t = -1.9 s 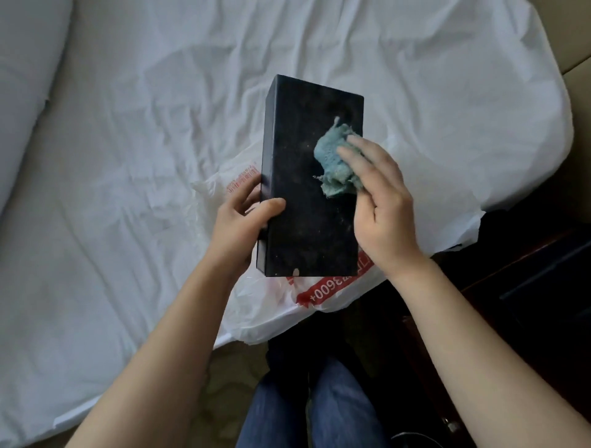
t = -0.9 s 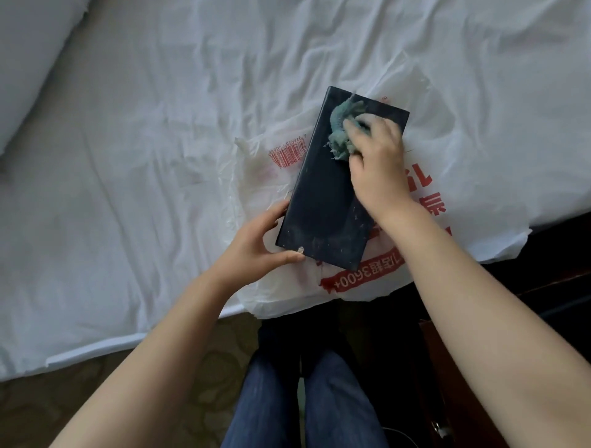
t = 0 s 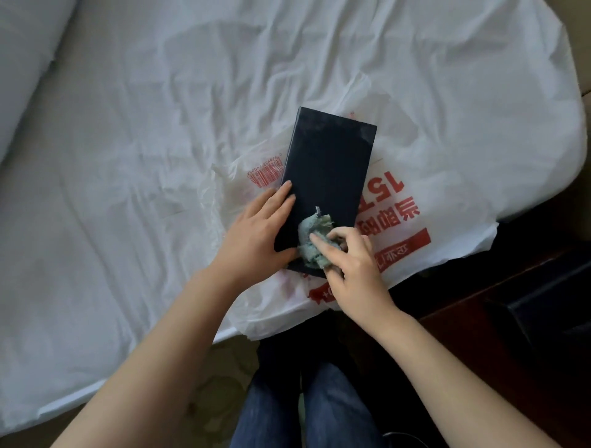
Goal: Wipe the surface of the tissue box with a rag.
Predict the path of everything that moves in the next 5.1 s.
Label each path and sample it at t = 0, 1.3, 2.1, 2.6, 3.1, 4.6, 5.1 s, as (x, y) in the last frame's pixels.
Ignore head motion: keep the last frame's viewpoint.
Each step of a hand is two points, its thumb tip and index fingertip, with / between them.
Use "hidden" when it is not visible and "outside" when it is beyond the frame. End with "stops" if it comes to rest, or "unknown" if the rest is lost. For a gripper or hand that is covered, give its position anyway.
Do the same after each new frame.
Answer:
black leather tissue box: (326, 191) (322, 194) (322, 193) (325, 193) (326, 193) (379, 147) (392, 146)
blue-green rag: (319, 239) (302, 130) (335, 251) (323, 231) (340, 124) (380, 102) (452, 18)
left hand: (303, 252)/(291, 194) (312, 132)/(309, 123) (338, 285)/(344, 259) (324, 226)/(314, 199) (343, 207)/(296, 151) (417, 180)/(361, 80) (399, 214)/(336, 73)
right hand: (333, 265)/(312, 234) (324, 229)/(354, 167) (337, 224)/(353, 169) (329, 249)/(320, 196) (326, 154)/(329, 122) (397, 144)/(372, 130) (451, 32)/outside

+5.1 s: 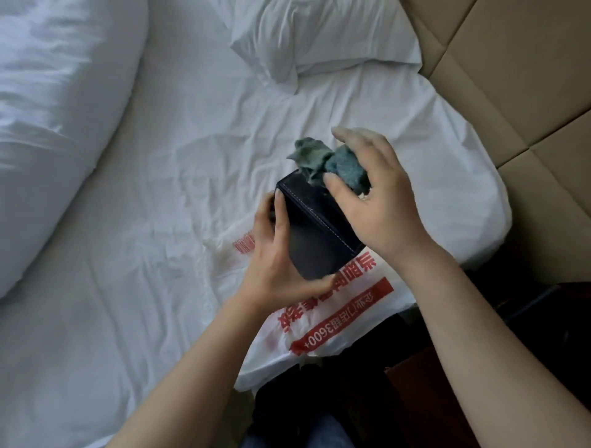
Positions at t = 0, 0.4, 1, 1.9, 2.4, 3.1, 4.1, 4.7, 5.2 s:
black leather tissue box: (321, 226) (300, 234) (296, 232) (281, 203) (310, 270) (305, 283) (312, 288) (314, 294) (328, 291)
blue-green rag: (331, 164) (313, 233) (305, 237) (367, 243) (329, 256) (247, 273) (256, 277) (372, 288) (377, 274)
left hand: (335, 272)/(279, 187) (318, 280)/(262, 199) (312, 281)/(263, 206) (302, 222)/(213, 169) (281, 272)/(248, 287) (252, 305)/(249, 261) (257, 311)/(253, 272) (268, 319)/(257, 275) (288, 314)/(285, 273)
right hand: (331, 171)/(332, 133) (311, 255)/(302, 241) (303, 258)/(293, 242) (367, 250)/(368, 228) (325, 270)/(322, 256) (249, 291)/(245, 278) (251, 296)/(248, 281) (363, 300)/(362, 284) (372, 284)/(368, 268)

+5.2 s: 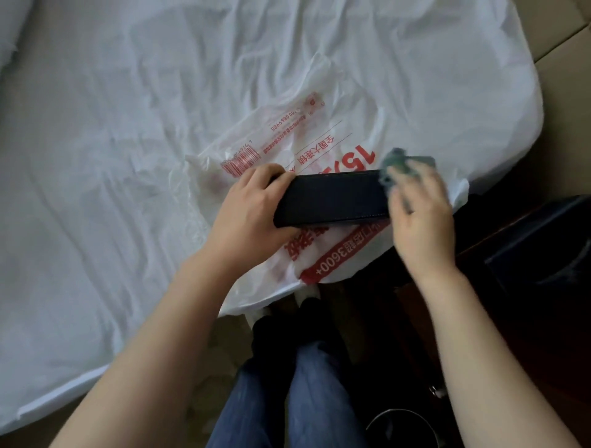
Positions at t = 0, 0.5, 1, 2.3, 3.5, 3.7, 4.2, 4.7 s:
black leather tissue box: (344, 197) (344, 198) (397, 186) (331, 142) (299, 183) (300, 190) (281, 189) (285, 192)
blue-green rag: (404, 174) (446, 219) (480, 227) (368, 91) (334, 187) (329, 196) (212, 206) (398, 199)
left hand: (294, 226)/(289, 177) (299, 222)/(292, 174) (439, 190)/(411, 126) (319, 203)/(278, 140) (240, 242)/(216, 197) (252, 245)/(217, 204) (229, 247)/(202, 205) (173, 196)/(189, 210)
right hand: (397, 186)/(391, 168) (455, 217)/(451, 203) (501, 213)/(502, 194) (367, 92)/(354, 74) (336, 193)/(324, 174) (331, 201)/(319, 184) (222, 232)/(205, 216) (411, 156)/(396, 156)

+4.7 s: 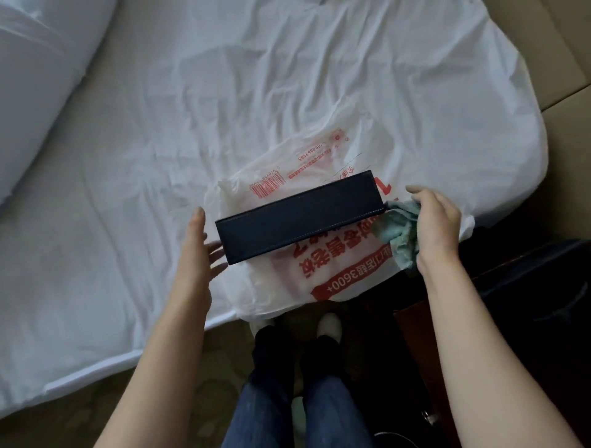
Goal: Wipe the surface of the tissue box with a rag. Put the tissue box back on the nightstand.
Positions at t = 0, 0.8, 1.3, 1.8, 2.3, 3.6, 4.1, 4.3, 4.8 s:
black leather tissue box: (300, 217) (417, 230) outside outside outside (580, 364) (580, 364) (580, 364) hidden
blue-green rag: (400, 231) (495, 308) outside outside outside outside outside outside outside
left hand: (205, 212)/(215, 224) (332, 275)/(335, 231) (534, 411)/(525, 332) outside (590, 365)/(589, 324) outside outside outside outside
right hand: (414, 195)/(400, 193) (545, 273)/(514, 271) outside outside outside outside outside outside outside

